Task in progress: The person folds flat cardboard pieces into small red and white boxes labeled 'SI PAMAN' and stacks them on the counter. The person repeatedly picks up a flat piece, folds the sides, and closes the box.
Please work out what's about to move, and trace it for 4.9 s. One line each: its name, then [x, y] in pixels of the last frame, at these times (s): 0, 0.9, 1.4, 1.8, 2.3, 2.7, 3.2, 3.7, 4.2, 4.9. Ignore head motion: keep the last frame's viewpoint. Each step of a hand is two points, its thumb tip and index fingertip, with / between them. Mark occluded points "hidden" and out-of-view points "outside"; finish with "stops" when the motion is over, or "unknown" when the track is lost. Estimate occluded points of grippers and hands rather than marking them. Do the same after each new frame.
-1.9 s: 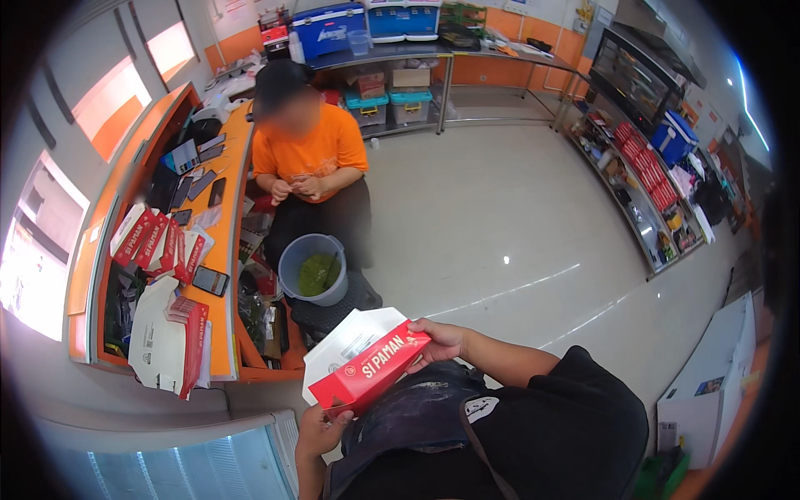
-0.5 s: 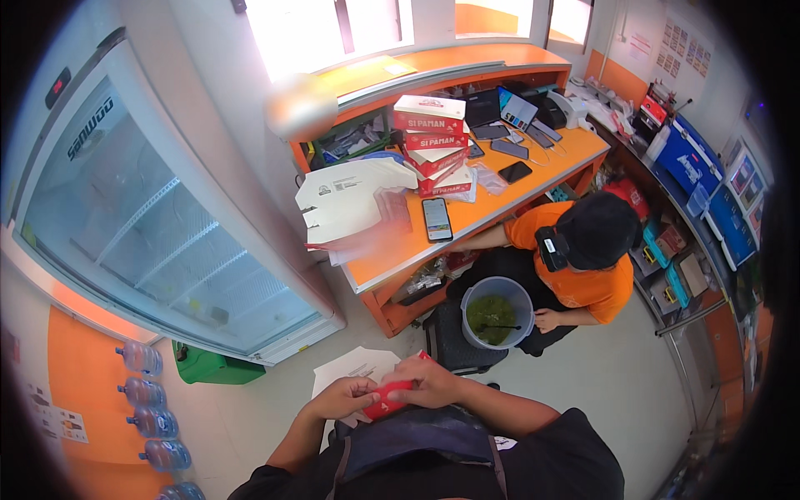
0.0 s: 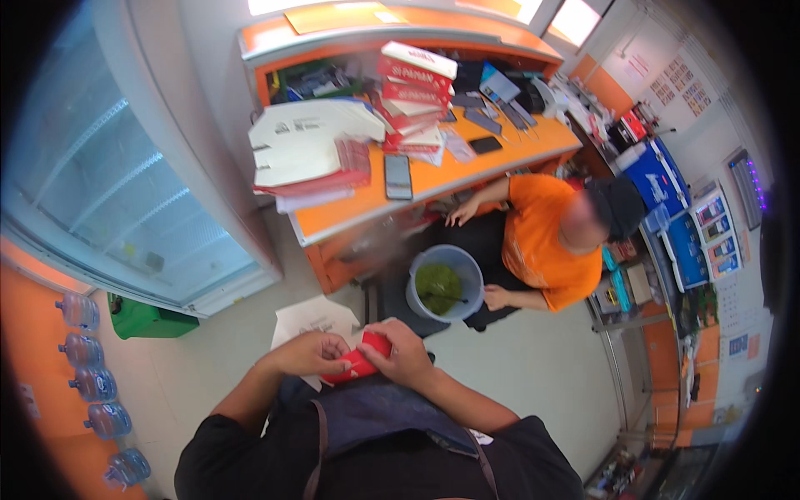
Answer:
red and white SI PAMAN cardboard box: [335, 346] [338, 327] [325, 317] [319, 304] [342, 325] [361, 314] [385, 274] [384, 242] [376, 251] [375, 252]
left hand: [346, 366]/[349, 363] [345, 360]/[348, 350] [329, 346]/[333, 337] [327, 335]/[328, 322] [318, 335]/[319, 298] [326, 311]/[326, 298] [370, 258]/[367, 250] [371, 256]/[365, 255] [365, 263]/[362, 264] [362, 263]/[358, 265]
right hand: [362, 347]/[367, 329] [359, 349]/[359, 338] [344, 339]/[346, 327] [345, 346]/[347, 334] [356, 333]/[355, 322] [378, 307]/[380, 292] [489, 148]/[490, 146] [513, 132]/[524, 132] [507, 131]/[521, 134] [496, 124]/[514, 120]

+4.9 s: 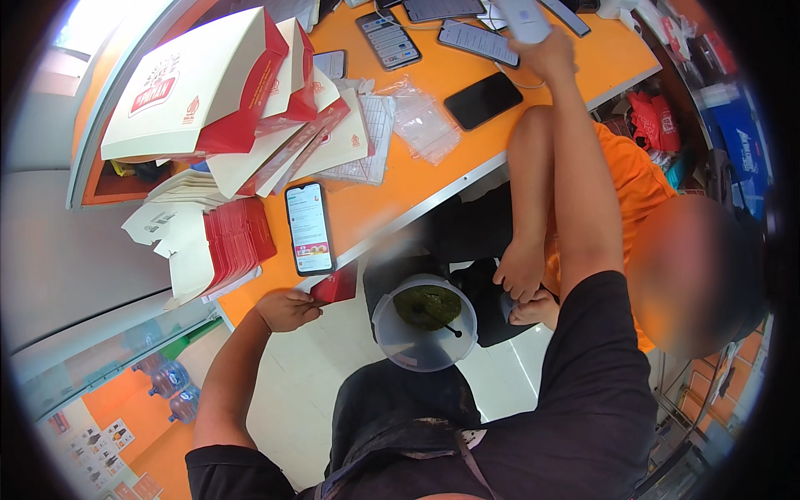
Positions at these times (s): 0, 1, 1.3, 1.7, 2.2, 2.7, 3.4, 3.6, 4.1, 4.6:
smartphone with white charging cable: [524, 18] [418, 93] stops
right hand: [508, 44]/[543, 31] [436, 123]/[474, 99] [446, 131]/[478, 101] [445, 126]/[476, 101] [451, 124]/[485, 103] stops

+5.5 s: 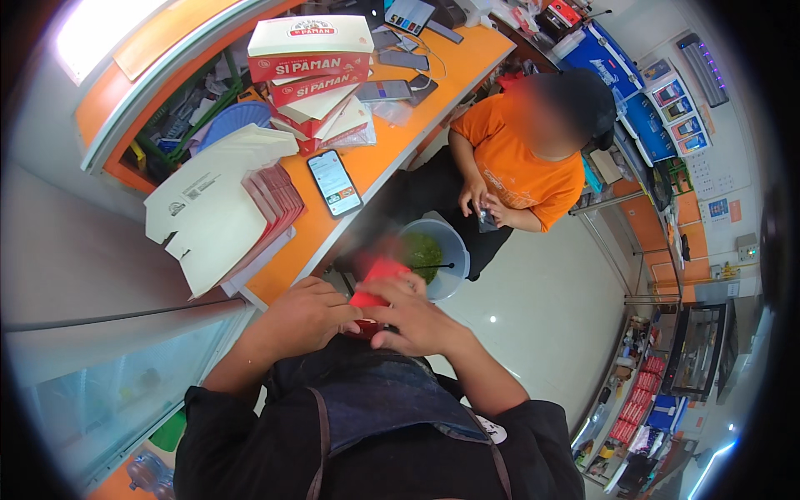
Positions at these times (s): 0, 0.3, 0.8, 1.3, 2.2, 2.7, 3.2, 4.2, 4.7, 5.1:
red and white SI PAMAN cardboard box: [379, 290] [351, 295] [356, 334] [360, 340] [362, 309] [347, 300] [354, 304] [354, 277] [353, 283] [353, 286]
left hand: [349, 327]/[356, 317] [313, 330]/[321, 321] [327, 352]/[321, 341] [331, 343]/[326, 334] [354, 353]/[360, 307] [344, 344]/[352, 307] [338, 322]/[331, 293] [318, 285]/[336, 290] stops
right hand: [369, 343]/[357, 315] [369, 285]/[368, 239] [380, 348]/[367, 287] [386, 363]/[380, 303] [372, 358]/[371, 300] [367, 319]/[369, 305] [395, 134]/[409, 118] [391, 97]/[392, 85] [387, 97]/[394, 84] [382, 101]/[387, 86]

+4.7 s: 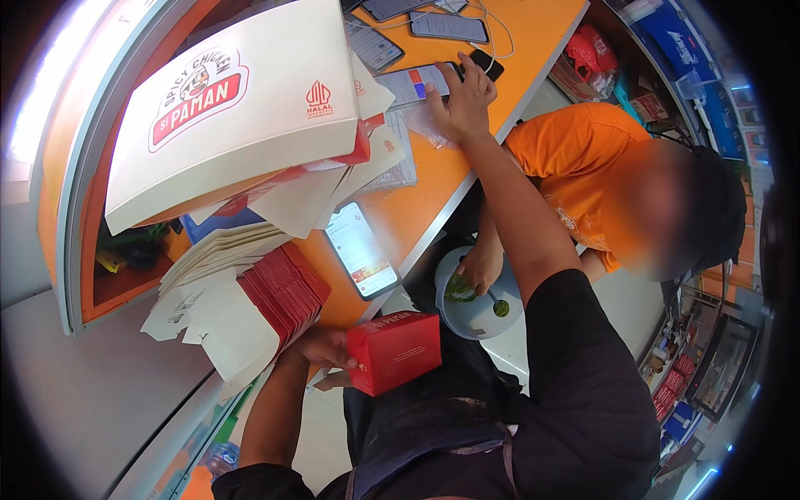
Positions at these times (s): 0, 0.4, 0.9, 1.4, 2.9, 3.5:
left hand: [352, 363]/[374, 354] [350, 363]/[373, 353] [348, 361]/[379, 337] stops
right hand: [428, 89]/[438, 65] [421, 93]/[426, 69] [428, 98]/[442, 71] [416, 85]/[427, 61] [420, 112]/[414, 87] [416, 118]/[409, 93]

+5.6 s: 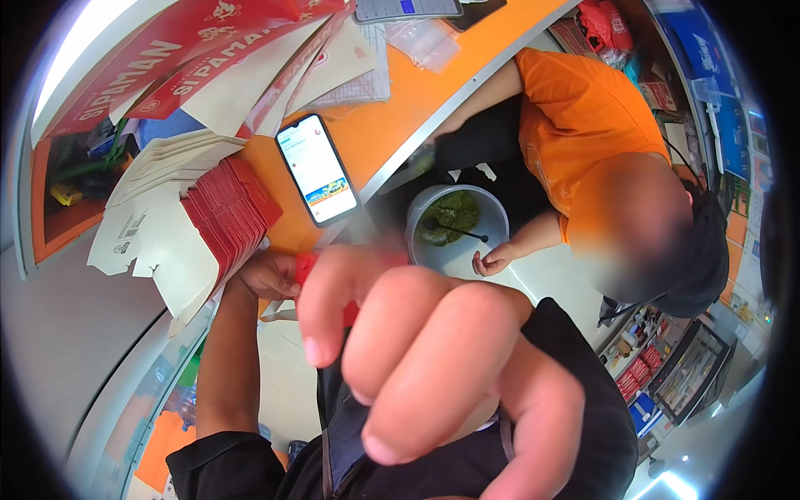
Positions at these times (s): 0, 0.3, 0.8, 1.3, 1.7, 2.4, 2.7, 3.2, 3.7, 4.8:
red and white SI PAMAN cardboard box: [322, 281] [351, 265] [347, 265] [355, 282] [389, 314] [363, 355] [352, 373] [365, 349] [347, 372] [217, 357]
left hand: [297, 292]/[329, 279] [297, 285]/[328, 273] [301, 277]/[328, 262] [322, 304]/[343, 297] [346, 366]/[363, 357] [304, 387]/[324, 389] [297, 386]/[317, 391] [252, 338]/[261, 298] [292, 347]/[284, 298] [182, 379]/[196, 316]
right hand: [432, 458]/outside outside outside [430, 261]/[433, 242] [487, 259]/[460, 241] [479, 315]/[433, 288] [422, 365]/[399, 335] [418, 319]/[409, 291] [382, 344]/[390, 295] [307, 392]/[305, 377]

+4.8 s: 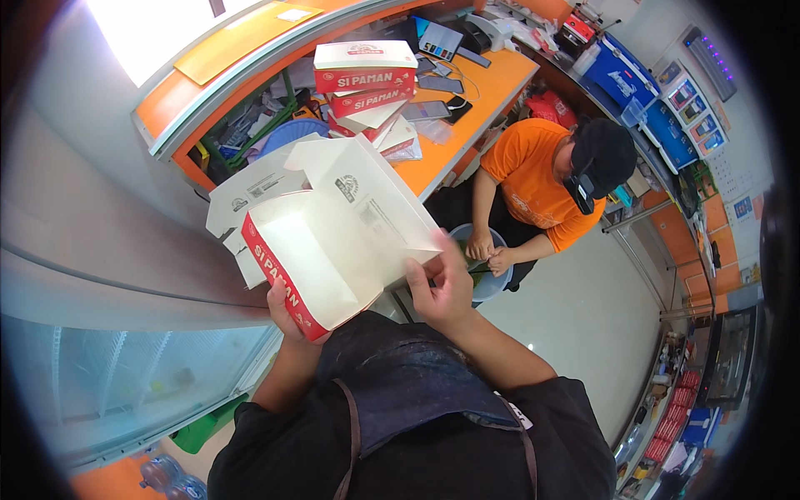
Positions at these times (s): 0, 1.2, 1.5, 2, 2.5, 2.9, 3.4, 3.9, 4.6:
red and white SI PAMAN cardboard box: [331, 244] [327, 248] [358, 235] [337, 251] [362, 251] [344, 250] [413, 256] [423, 280] [376, 205]
left hand: [277, 276]/[306, 240] [309, 255]/[332, 232] [315, 248]/[344, 226] [301, 253]/[334, 230] [318, 249]/[363, 227] [315, 255]/[347, 234] [329, 276]/[328, 233] [369, 293]/[349, 266] [360, 248]/[313, 196]
right hand: [398, 276]/[403, 245] [378, 314]/[372, 303] [388, 294]/[409, 275] [380, 309]/[374, 292] [404, 313]/[392, 285] [381, 312]/[388, 259] [477, 253]/[452, 240] [485, 275]/[456, 260] [470, 279]/[466, 251]

